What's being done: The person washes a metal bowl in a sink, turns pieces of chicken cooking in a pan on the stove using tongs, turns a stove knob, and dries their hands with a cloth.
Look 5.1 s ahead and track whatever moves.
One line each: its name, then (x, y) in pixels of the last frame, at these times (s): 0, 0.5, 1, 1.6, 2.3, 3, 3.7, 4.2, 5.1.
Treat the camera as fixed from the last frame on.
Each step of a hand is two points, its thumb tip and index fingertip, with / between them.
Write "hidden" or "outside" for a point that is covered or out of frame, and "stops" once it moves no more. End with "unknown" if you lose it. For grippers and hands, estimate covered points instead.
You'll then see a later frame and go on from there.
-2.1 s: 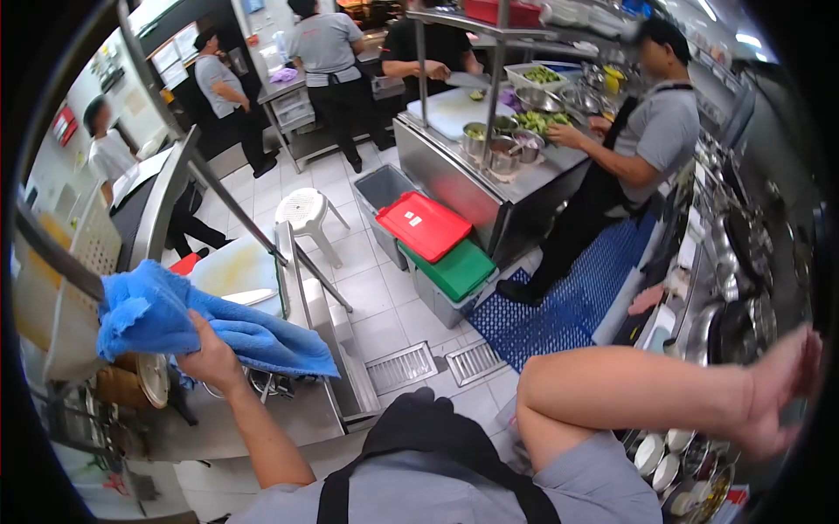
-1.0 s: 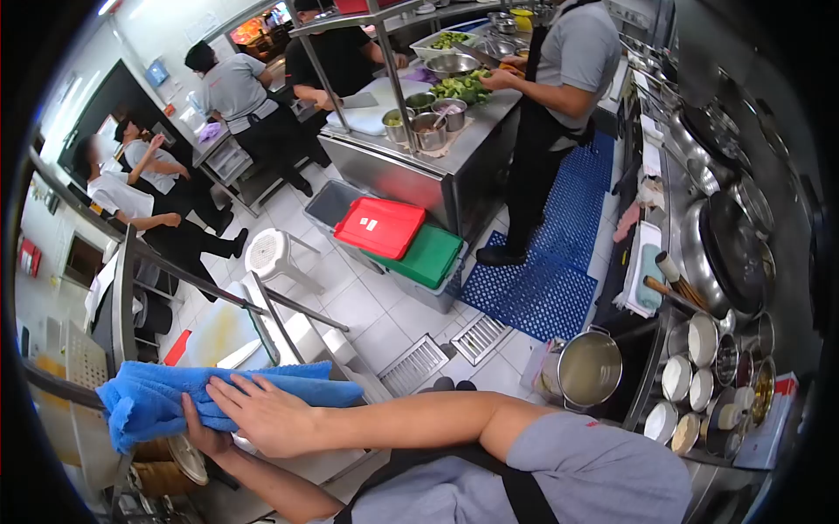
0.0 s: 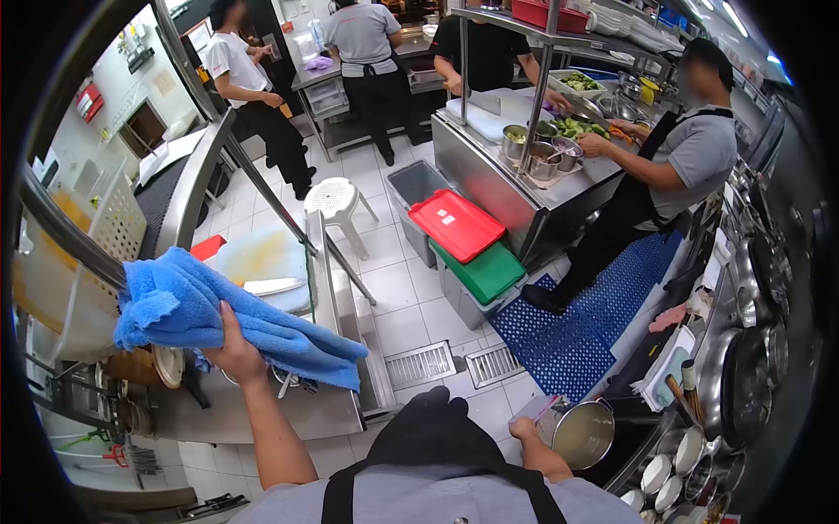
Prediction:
large knotted blue towel: (229, 314) (232, 289) (294, 305) stops
small blue cloth: hidden (203, 345) (203, 345) (201, 313) (273, 439) (259, 404) stops
left hand: (222, 301)/(211, 287) (239, 307)/(228, 296) (189, 348)/(193, 341) (205, 313)/(191, 301) (271, 436)/(275, 422) (154, 434)/(141, 421) (51, 394)/(49, 387) unknown
right hand: (512, 424)/(516, 422) (444, 364)/(446, 366) (312, 377)/(317, 384) (294, 444)/(304, 458) (252, 446)/(266, 455) (243, 445)/(252, 453) (74, 432)/(74, 432) unknown

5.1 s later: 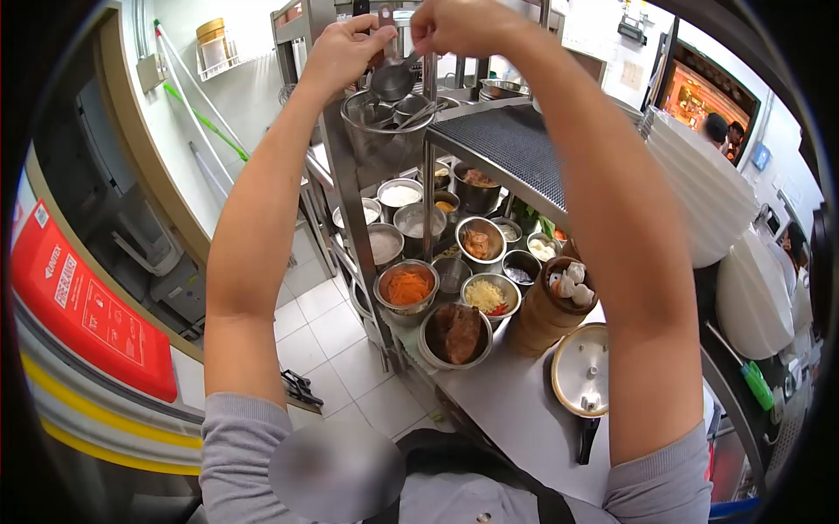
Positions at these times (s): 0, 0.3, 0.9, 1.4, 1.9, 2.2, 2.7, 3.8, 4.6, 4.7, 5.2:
metal measuring cups: (391, 76) (384, 66) (363, 27) (372, 41) (381, 106) (400, 108) hidden hidden hidden hidden hidden
small metal pressure cooker valve: hidden hidden hidden hidden (485, 109) (571, 226) (637, 491) outside hidden hidden hidden
left hand: (394, 31)/(388, 36) (392, 29)/(394, 30) (381, 8)/outside (380, 25)/(382, 16) (393, 99)/(392, 85) (422, 66)/(421, 49) (627, 503)/(651, 484) outside unknown
right hand: (429, 47)/(434, 40) (416, 38)/(417, 33) (370, 136)/(381, 133) (376, 127)/(382, 126) (498, 108)/(498, 104) (593, 237)/(563, 216) (641, 504)/(640, 496) outside unknown

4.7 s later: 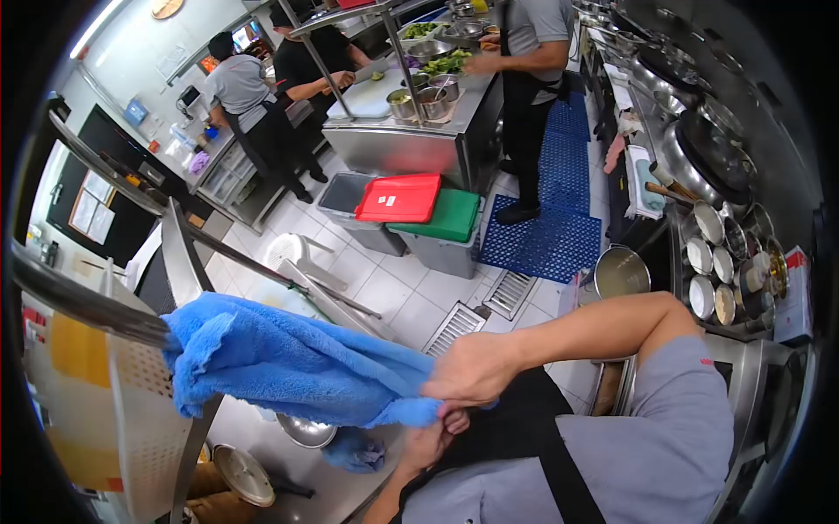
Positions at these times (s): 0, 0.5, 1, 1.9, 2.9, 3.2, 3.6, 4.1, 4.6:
large knotted blue towel: (299, 364) (285, 358) (298, 344) (316, 339) (288, 343) (290, 354) (290, 354) (292, 339) (289, 338)
left hand: (443, 409)/(445, 413) (409, 359)/(424, 367) (400, 361)/(425, 381) (384, 335)/(402, 340) (403, 339)/(411, 336) (393, 316)/(403, 312) (398, 322)/(406, 320) (384, 317)/(382, 305) (373, 310)/(395, 316)
right hand: (446, 406)/(442, 387) (405, 349)/(392, 332) (423, 348)/(407, 342) (407, 316)/(409, 305) (399, 316)/(401, 312) (396, 315)/(398, 308) (392, 303)/(400, 302) (386, 294)/(395, 289) (386, 292)/(398, 287)

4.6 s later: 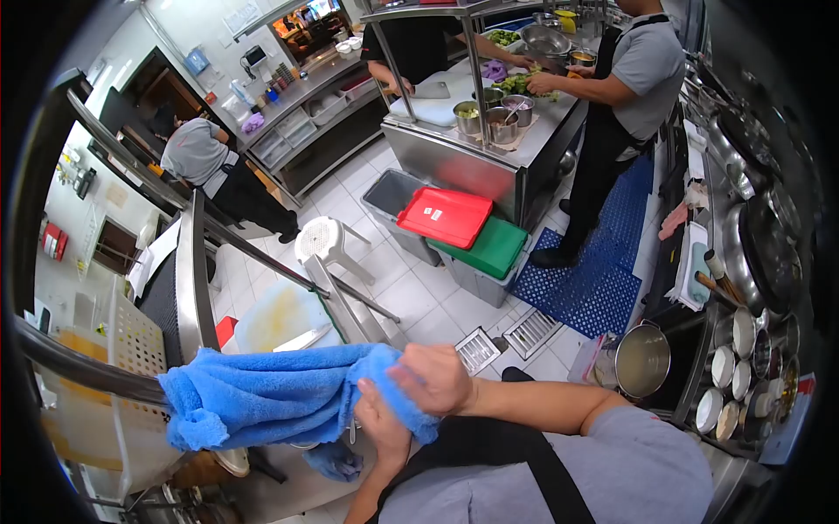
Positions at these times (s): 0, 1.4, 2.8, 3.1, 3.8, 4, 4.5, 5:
large knotted blue towel: (286, 396) (276, 386) (271, 398) (277, 389) (280, 390) (283, 399) (288, 399) (309, 390)
left hand: (377, 378)/(398, 386) (382, 365)/(370, 347) (340, 364)/(376, 350) (341, 361)/(378, 346) (357, 380)/(381, 359) (373, 387)/(384, 369) (379, 396)/(399, 376) (383, 392)/(372, 386)
right hand: (391, 372)/(406, 368) (388, 384)/(364, 376) (393, 383)/(384, 371) (385, 384)/(384, 370) (383, 365)/(385, 356) (387, 363)/(390, 350) (389, 387)/(397, 375) (395, 378)/(396, 372)

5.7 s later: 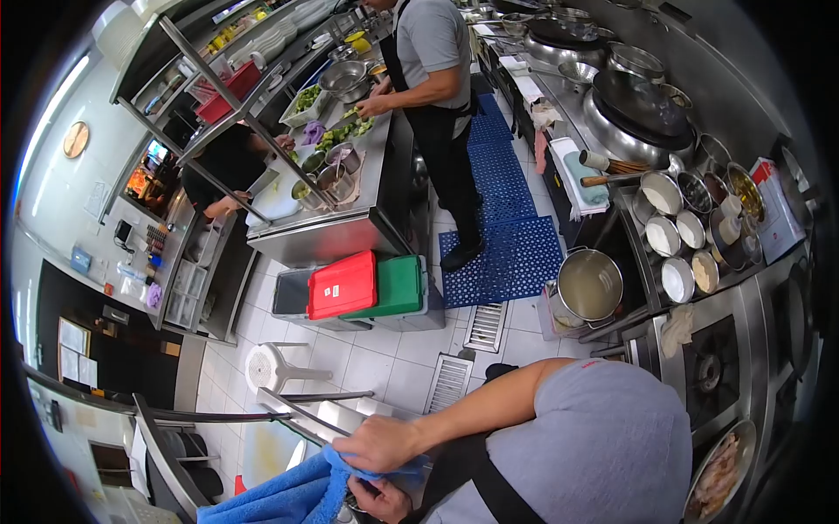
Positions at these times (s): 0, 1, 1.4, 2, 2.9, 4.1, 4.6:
large knotted blue towel: (295, 495) (313, 466) (397, 453) (339, 444) (282, 455) (270, 481) (310, 434)
small metal pressure cooker valve: hidden (377, 448) hidden hidden hidden outside outside
left hand: (372, 471)/(354, 466) (370, 454)/(385, 449) (359, 436)/(359, 429) (374, 428)/(355, 423) (357, 436)/(353, 432) outside outside
right hand: (348, 455)/(348, 447) (377, 376)/(375, 379) (368, 441)/(355, 433) (353, 412)/(369, 407) (349, 423)/(335, 415) (336, 433)/(342, 435) (394, 498)/(405, 493)

